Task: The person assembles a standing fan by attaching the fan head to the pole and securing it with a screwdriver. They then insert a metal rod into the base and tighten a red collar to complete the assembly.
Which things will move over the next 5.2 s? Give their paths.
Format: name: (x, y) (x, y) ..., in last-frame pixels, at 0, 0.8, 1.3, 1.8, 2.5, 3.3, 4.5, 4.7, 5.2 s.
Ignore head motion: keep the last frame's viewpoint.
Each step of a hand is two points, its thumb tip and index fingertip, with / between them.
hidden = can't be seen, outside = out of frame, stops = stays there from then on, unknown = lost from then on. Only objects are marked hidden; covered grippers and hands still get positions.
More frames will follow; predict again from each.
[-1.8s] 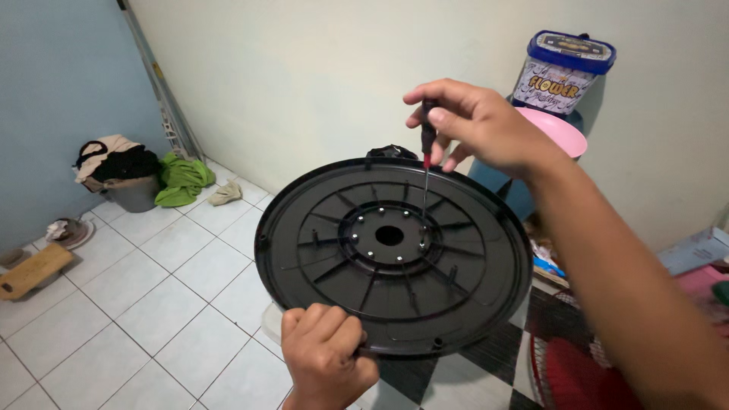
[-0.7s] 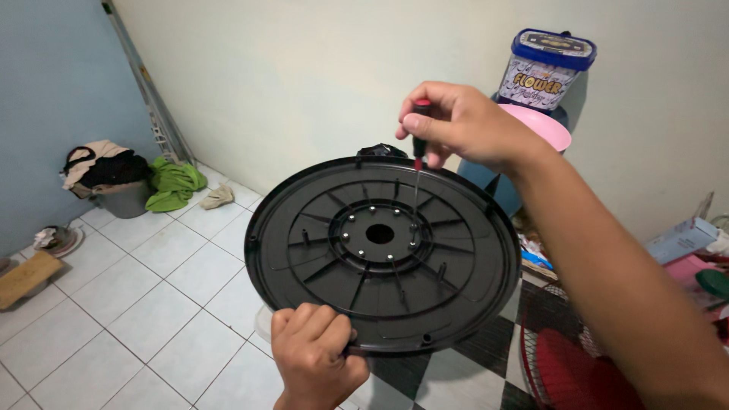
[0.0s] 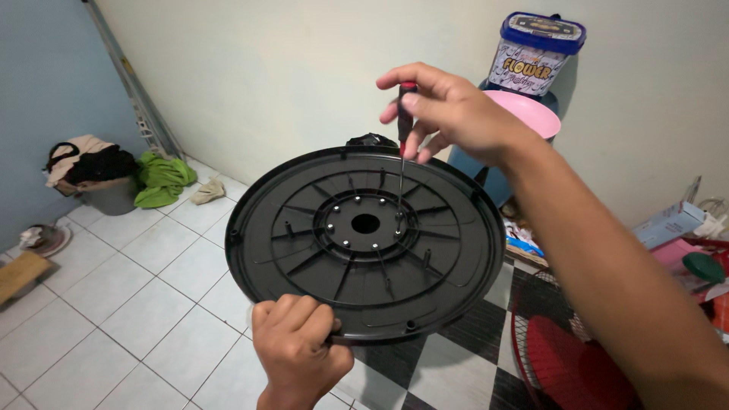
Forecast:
red and black screwdriver: (403, 148) (401, 151) (404, 150) (407, 148) (408, 151) (407, 147) (474, 330) (465, 341) (461, 338)
black round fan base with pole: (366, 240) (370, 243) (374, 243) (370, 240) (369, 239) (367, 242) (367, 238) (375, 242) (388, 246)
left hand: (327, 331)/(325, 337) (331, 338)/(328, 339) (329, 341)/(327, 340) (334, 340)/(332, 334) (341, 336)/(340, 335) (332, 335)/(330, 336) (328, 340)/(327, 340) (337, 346)/(336, 341) (334, 356)/(337, 354)
right hand: (405, 102)/(383, 85) (399, 108)/(391, 96) (406, 112)/(389, 102) (403, 112)/(408, 98) (396, 110)/(415, 99) (405, 112)/(399, 97) (457, 339)/(460, 328) (450, 354)/(456, 348) (448, 367)/(452, 354)

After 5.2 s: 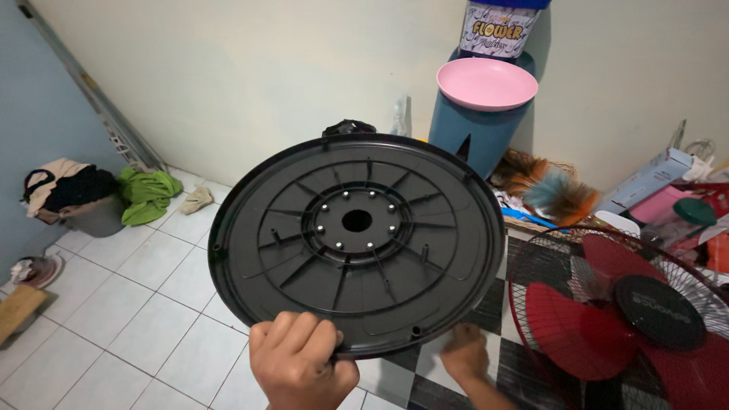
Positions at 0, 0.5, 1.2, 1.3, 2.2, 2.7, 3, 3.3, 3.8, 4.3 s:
black round fan base with pole: (357, 239) (363, 240) (338, 256) (322, 256) (332, 299) (364, 302) (368, 304) (364, 305) (357, 307) (357, 307)
red locking collar: hidden hidden hidden hidden (397, 186) (370, 229) (367, 235) (367, 232) (359, 238) (359, 238)
left hand: (324, 357)/(326, 355) (343, 335)/(340, 344) (268, 382)/(248, 394) (259, 383)/(243, 392) (372, 370)/(373, 359) (369, 373)/(383, 373) (362, 377)/(370, 369) (356, 379)/(367, 370) outside outside
right hand: (453, 343)/(455, 329) (388, 328)/(373, 337) (408, 282)/(384, 278) (415, 273)/(390, 268) (346, 226)/(369, 219) (348, 258)/(373, 240) (349, 265)/(373, 244) (349, 262)/(376, 246) (421, 342)/(430, 329) outside

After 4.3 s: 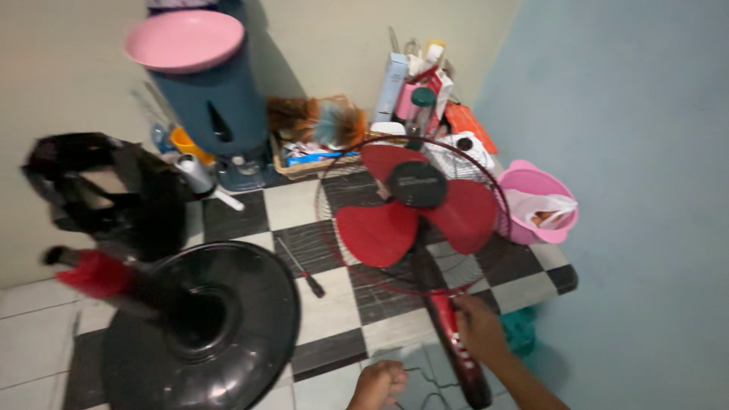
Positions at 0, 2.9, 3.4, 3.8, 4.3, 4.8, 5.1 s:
fan head with red blades and grille: (416, 211) (439, 231) (446, 220) (431, 182) (391, 71) outside outside
left hand: (396, 366)/(400, 366) outside/(435, 402) outside/(427, 393) (429, 392)/(415, 362) (378, 379)/(357, 330) (282, 328)/(271, 295) (178, 266)/(156, 245)
right hand: (459, 313)/(457, 306) (427, 289)/(411, 282) (425, 271)/(414, 273) (419, 247)/(413, 226) (385, 148)/(375, 144) (322, 44)/(303, 35) outside

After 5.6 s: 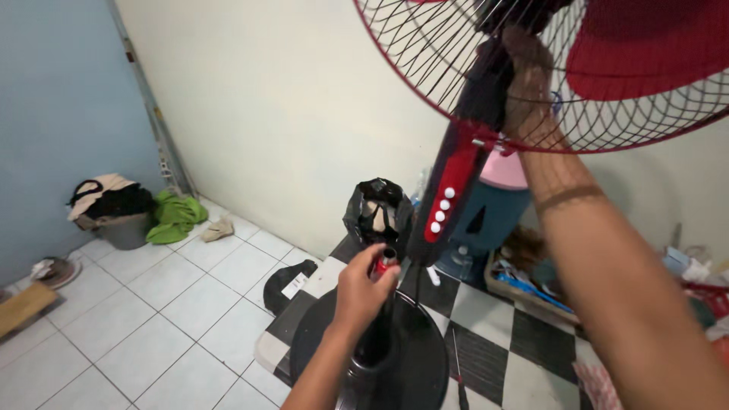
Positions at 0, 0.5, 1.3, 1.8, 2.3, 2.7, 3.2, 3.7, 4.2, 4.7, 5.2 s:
black round fan base with pole: (371, 351) (366, 347) (357, 337) (356, 319) stops
fan head with red blades and grille: (530, 34) (477, 39) (464, 49) (459, 33) (443, 64) (437, 84) (437, 82) (467, 66) (494, 27) (478, 30) (473, 41)
left hand: (396, 269)/(383, 246) (394, 270)/(384, 252) (398, 275)/(386, 245) (410, 249)/(389, 223) (412, 242)/(395, 219) (420, 217)/(410, 200) (421, 218)/(416, 202) (420, 215)/(412, 207) (402, 199)/(382, 158) (437, 163)/(425, 127) (441, 159)/(425, 131)
right hand: (515, 43)/(494, 50) (468, 41)/(450, 44) (430, 79)/(437, 53) (444, 48)/(424, 49) (434, 76)/(432, 60) (446, 76)/(438, 62) (407, 159)/(409, 142) (413, 178)/(404, 159) (416, 180)/(407, 166) (421, 183)/(412, 175) (512, 155)/(523, 137)

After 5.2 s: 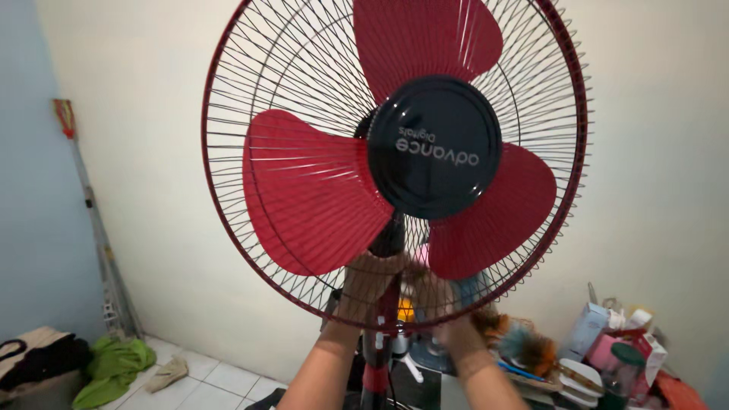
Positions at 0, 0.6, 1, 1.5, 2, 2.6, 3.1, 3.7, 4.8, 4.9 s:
fan head with red blades and grille: (410, 165) (378, 158) (383, 181) (400, 194) (418, 183) (401, 172) (392, 171) (409, 164) (410, 169) (408, 171)
red locking collar: (375, 377) (375, 377) (375, 377) (375, 377) (375, 377) (375, 377) (360, 365) (360, 367) (368, 368) (366, 366)
left hand: (402, 257)/(385, 235) (370, 246)/(367, 254) (370, 259)/(369, 250) (374, 267)/(376, 254) (381, 270)/(386, 254) (383, 261)/(394, 243) (384, 362)/(363, 339) (383, 377)/(369, 359) (387, 376)/(375, 354) (390, 363)/(377, 351)
right hand: (460, 247)/(464, 231) outside/(508, 10) (557, 21)/(534, 38) (572, 230)/(560, 218) (386, 300)/(376, 283) (366, 286)/(366, 272) (354, 280)/(353, 280) (369, 296)/(373, 287) stops

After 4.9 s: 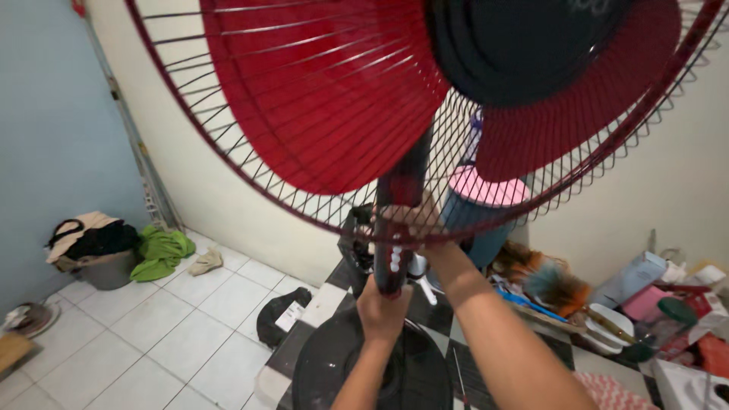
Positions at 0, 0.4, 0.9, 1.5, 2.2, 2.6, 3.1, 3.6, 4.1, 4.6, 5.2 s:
fan head with red blades and grille: (456, 77) (459, 80) (451, 76) (463, 74) (454, 79) (452, 80) (446, 71) (445, 74) (440, 66) (430, 77) (396, 70)
left hand: (410, 290)/(397, 277) (394, 314)/(380, 289) (394, 311)/(390, 287) (402, 307)/(392, 289) (405, 298)/(390, 280) (401, 314)/(394, 306) (397, 313)/(396, 300) (405, 286)/(391, 272) (399, 282)/(374, 280) (380, 274)/(361, 228) (417, 182)/(370, 142)
right hand: (392, 224)/(394, 213) (391, 226)/(393, 213) (389, 222)/(389, 208) (387, 223)/(386, 208) (386, 225)/(384, 208) (386, 221)/(384, 204) (385, 224)/(373, 210) (383, 222)/(379, 208) (377, 213)/(374, 201) (386, 218)/(374, 200) (367, 202)/(373, 187)

